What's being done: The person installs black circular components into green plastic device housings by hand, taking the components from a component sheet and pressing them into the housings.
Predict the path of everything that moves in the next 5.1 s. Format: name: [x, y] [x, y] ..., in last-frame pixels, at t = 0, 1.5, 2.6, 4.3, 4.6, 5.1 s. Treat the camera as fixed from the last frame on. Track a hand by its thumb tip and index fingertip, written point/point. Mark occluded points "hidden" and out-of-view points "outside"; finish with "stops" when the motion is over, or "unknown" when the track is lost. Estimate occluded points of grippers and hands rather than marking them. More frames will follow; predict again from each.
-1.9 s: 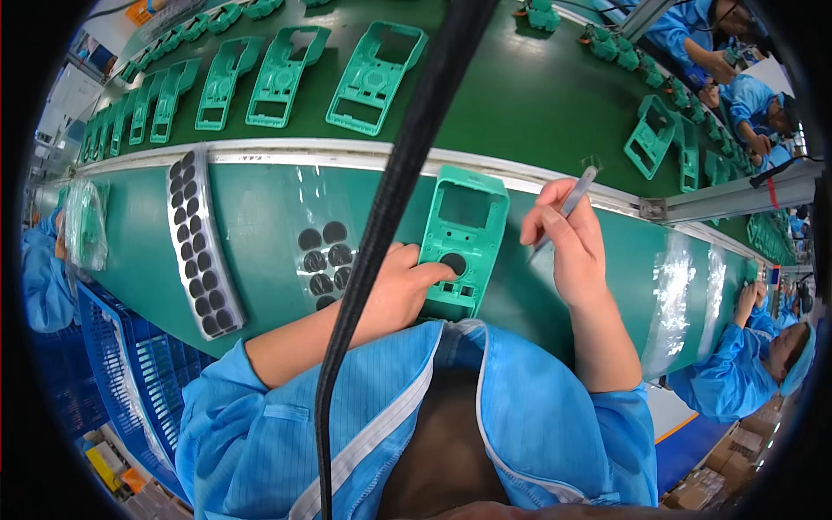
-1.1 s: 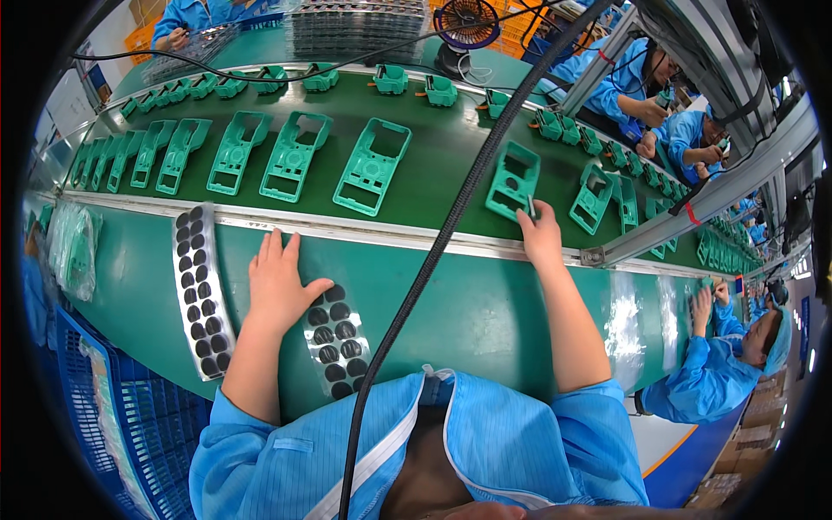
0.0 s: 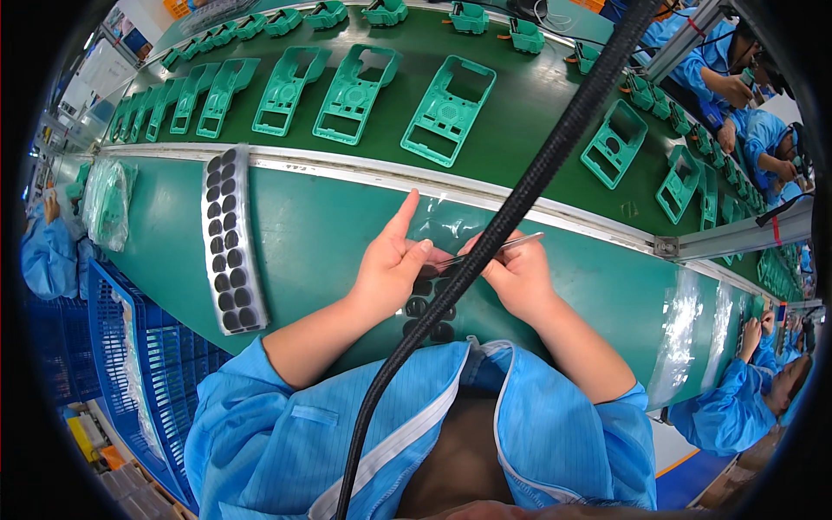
metal tweezers: [494, 248] [522, 247] [552, 241] [509, 250] [506, 249] [500, 247]
clear sheet of black discs: [435, 286] [308, 242] stops
green plastic housing: [449, 110] [463, 107] [557, 132] stops
green plastic housing: [355, 94] [355, 94] [457, 256] [447, 255] [443, 252] [437, 250]
black round disc: hidden [469, 270] [497, 271] [448, 277] [445, 275] [440, 271]
left hand: [427, 242]/[408, 197] [439, 121]/[437, 98] [430, 281]/[432, 252] [418, 295]/[423, 229] [414, 292]/[419, 227] [411, 289]/[415, 223]
right hand: [467, 262]/[465, 256] [515, 245]/[523, 243] [557, 237]/[563, 232] [484, 259]/[497, 251] unknown

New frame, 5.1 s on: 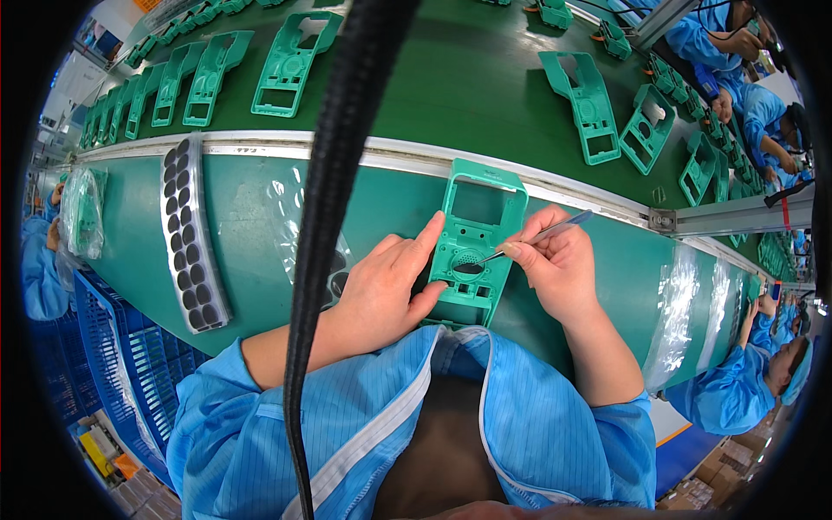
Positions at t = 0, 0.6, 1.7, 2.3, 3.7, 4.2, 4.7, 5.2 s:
metal tweezers: [538, 238] [530, 237] [515, 236] [506, 231] [475, 222] [490, 217] [498, 214] [490, 211]
green plastic housing: [473, 247] [468, 243] [456, 240] [448, 239] [429, 236] stops
black round disc: [468, 268] [462, 262] [450, 257] [443, 253] [424, 249] [427, 249] [430, 249] [423, 249]
left hand: [432, 289]/[438, 212] [428, 289]/[447, 274] [419, 281]/[445, 268] [414, 276]/[439, 258] [387, 267]/[420, 255] [392, 272]/[423, 249] [399, 280]/[415, 255] [389, 275]/[428, 256]
right hand: [510, 247]/[524, 239] [500, 243]/[514, 238] [483, 239]/[492, 243] [476, 236]/[481, 242] [452, 234]/[463, 233] [463, 220]/[476, 214] [476, 213]/[487, 210] [471, 210]/[482, 207]

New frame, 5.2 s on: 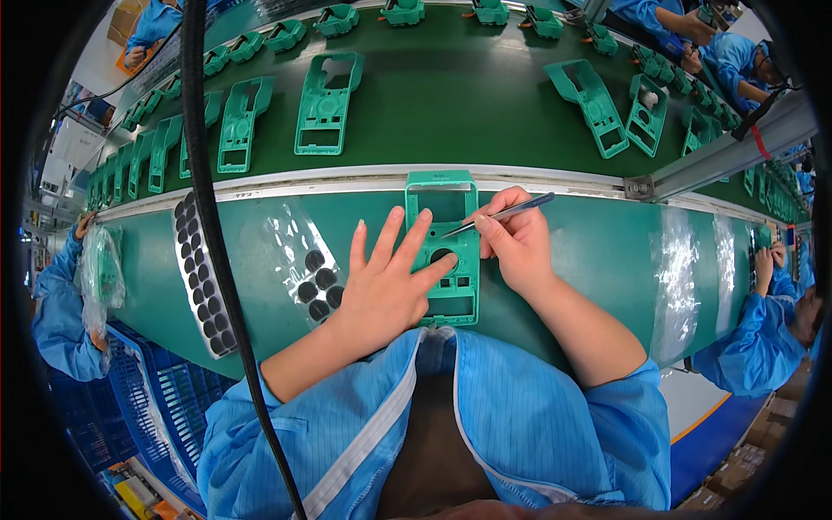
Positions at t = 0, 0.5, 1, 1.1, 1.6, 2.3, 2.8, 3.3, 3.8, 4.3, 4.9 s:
metal tweezers: [498, 216] [540, 201] [520, 132] [542, 114] [458, 202] [416, 216] [425, 216] [410, 240] [452, 216] [466, 199] [444, 211]
clear sheet of black discs: [309, 269] [309, 269] [309, 269] [292, 304] [347, 280] [358, 277] [362, 280] [362, 282] [286, 268] stops
green plastic housing: [443, 247] [437, 250] [483, 146] [498, 111] [484, 99] stops
green plastic housing: [243, 125] [243, 125] [243, 125] [243, 125] [243, 125] [243, 125] [243, 125] [243, 125] [243, 125] [273, 117] [368, 253]
black round disc: [442, 260] [435, 261] [482, 151] [498, 115] [493, 103] stops
black round disc: hidden hidden hidden hidden hidden [390, 255] [388, 256] [402, 255] [416, 254] [431, 243] [400, 255]
left hand: [414, 289]/[447, 265] [384, 275]/[380, 247] [301, 252]/[279, 220] [302, 252]/[283, 215] [344, 219]/[360, 206] [378, 237]/[398, 223] [377, 240]/[396, 222] [370, 235]/[387, 217] [246, 198]/[218, 169] [272, 147]/[276, 141] [361, 283]/[346, 221]
right hand: [480, 218]/[490, 213] [525, 193]/[527, 223] [506, 143]/[517, 148] [527, 120]/[539, 120] [470, 163]/[439, 208] [419, 224]/[425, 205] [417, 227]/[425, 213] [398, 261]/[402, 260] [446, 213]/[460, 205] [455, 200]/[470, 185] [427, 223]/[444, 202]

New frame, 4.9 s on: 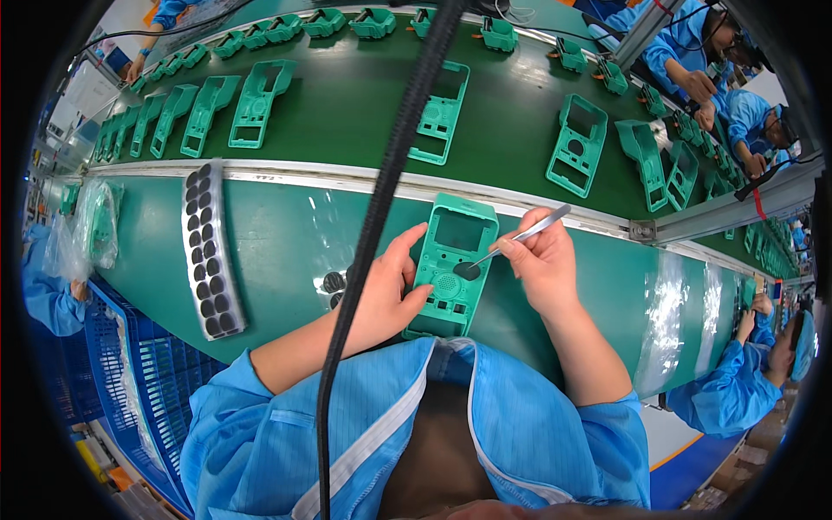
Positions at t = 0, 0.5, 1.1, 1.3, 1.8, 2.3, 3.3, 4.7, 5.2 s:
metal tweezers: [521, 237] [501, 250] [495, 249] [493, 250] [505, 239] [500, 241] [492, 246] stops
green plastic housing: [452, 266] [453, 259] [451, 264] [449, 264] [441, 255] [438, 253] [439, 251] [444, 248] [447, 250]
black round disc: [467, 270] [454, 290] [452, 287] [452, 287] hidden hidden [453, 286] stops
left hand: [424, 293]/[419, 229] [427, 305]/[429, 230] [418, 305]/[421, 234] [417, 305]/[419, 234] [421, 303]/[425, 229] [422, 303]/[425, 228] [424, 301]/[426, 226] [426, 300]/[434, 230] [425, 300]/[437, 296]
right hand: [503, 245]/[522, 229] [478, 264]/[493, 248] [475, 264]/[489, 248] [473, 264]/[488, 248] [474, 262]/[487, 245] stops

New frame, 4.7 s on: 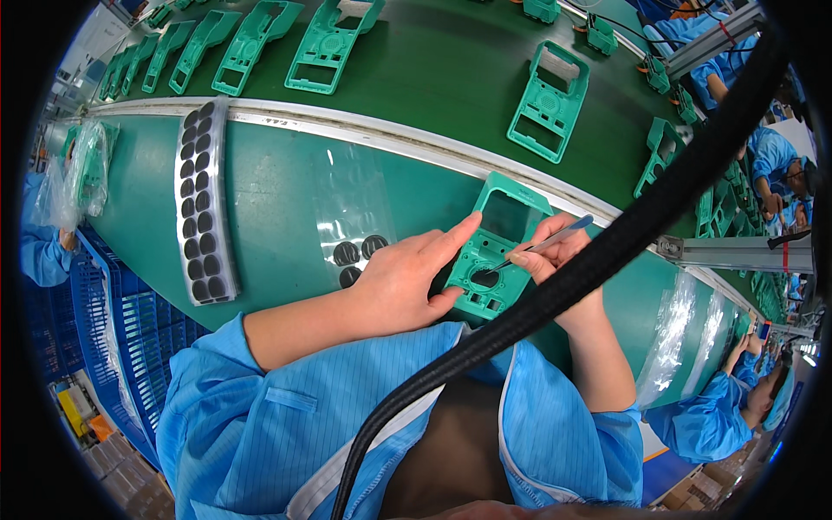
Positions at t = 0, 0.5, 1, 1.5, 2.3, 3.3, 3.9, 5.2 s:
metal tweezers: [541, 244] [540, 243] [539, 241] [538, 240] [535, 245] [543, 240] [553, 231] [524, 232]
clear sheet of black discs: [355, 237] [355, 237] [355, 237] [355, 237] [355, 237] [355, 237] [355, 237] [422, 263]
green plastic housing: [499, 248] [491, 247] [494, 255] [491, 248] [494, 249] [489, 248] [484, 254] [576, 96]
black round disc: [485, 277] [482, 275] [479, 274] [477, 273] [481, 275] [481, 273] [478, 270] [573, 98]
left hand: [452, 293]/[476, 215] [448, 291]/[464, 290] [446, 297]/[472, 291] [447, 291]/[477, 288] [442, 292]/[479, 281] [440, 283]/[465, 276] [438, 296]/[475, 286] [417, 240]/[435, 224]
right hand: [517, 253]/[534, 240] [511, 252]/[528, 241] [511, 251]/[528, 241] [509, 250]/[527, 238] [511, 254]/[527, 241] [516, 239]/[532, 234] [542, 230]/[550, 224] [538, 215]/[514, 225]

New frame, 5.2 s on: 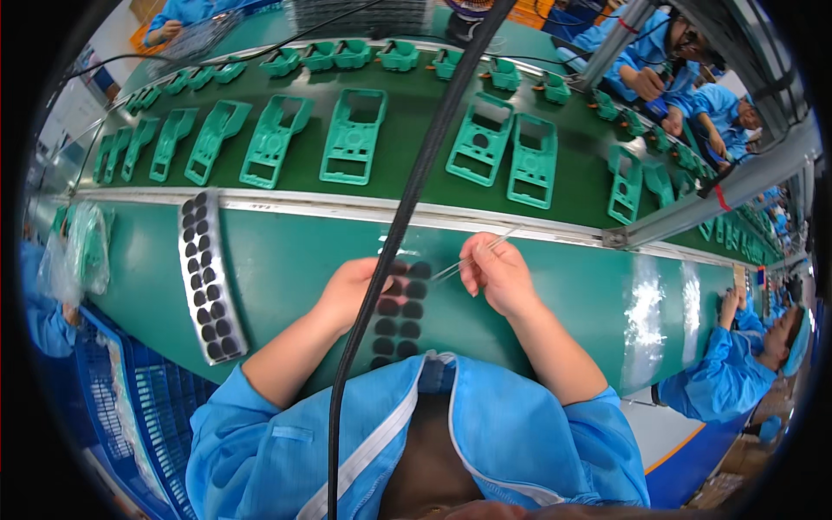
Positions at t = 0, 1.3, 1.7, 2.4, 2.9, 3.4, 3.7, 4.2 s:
metal tweezers: [473, 255] [470, 254] [471, 294] [466, 234] [454, 234] [462, 228] [457, 222] [465, 224]
clear sheet of black discs: [400, 302] [414, 307] [374, 294] [349, 300] [349, 300] [349, 300] [349, 300] hidden
green plastic housing: [352, 136] [352, 136] [352, 136] [401, 138] [416, 159] [444, 134] stops
green plastic housing: [276, 140] [276, 140] [276, 140] [276, 140] [276, 140] [276, 140] [284, 140] [383, 326]
black round disc: [420, 272] hidden hidden [422, 265] [413, 271] [425, 258] [420, 249] [424, 255]
left hand: [391, 282]/[404, 267] [420, 268]/[431, 276] [352, 278]/[355, 256] [383, 159]/[379, 160] [401, 179]/[404, 168] [315, 140]/[293, 109] [316, 161]/[280, 119] [397, 300]/[385, 245]
right hand: [481, 239]/[465, 252] [442, 270]/[447, 264] [446, 298]/[455, 300] [455, 235]/[462, 231] [446, 236]/[457, 225] [452, 227]/[459, 221] [450, 221]/[457, 214] [456, 225]/[464, 217]

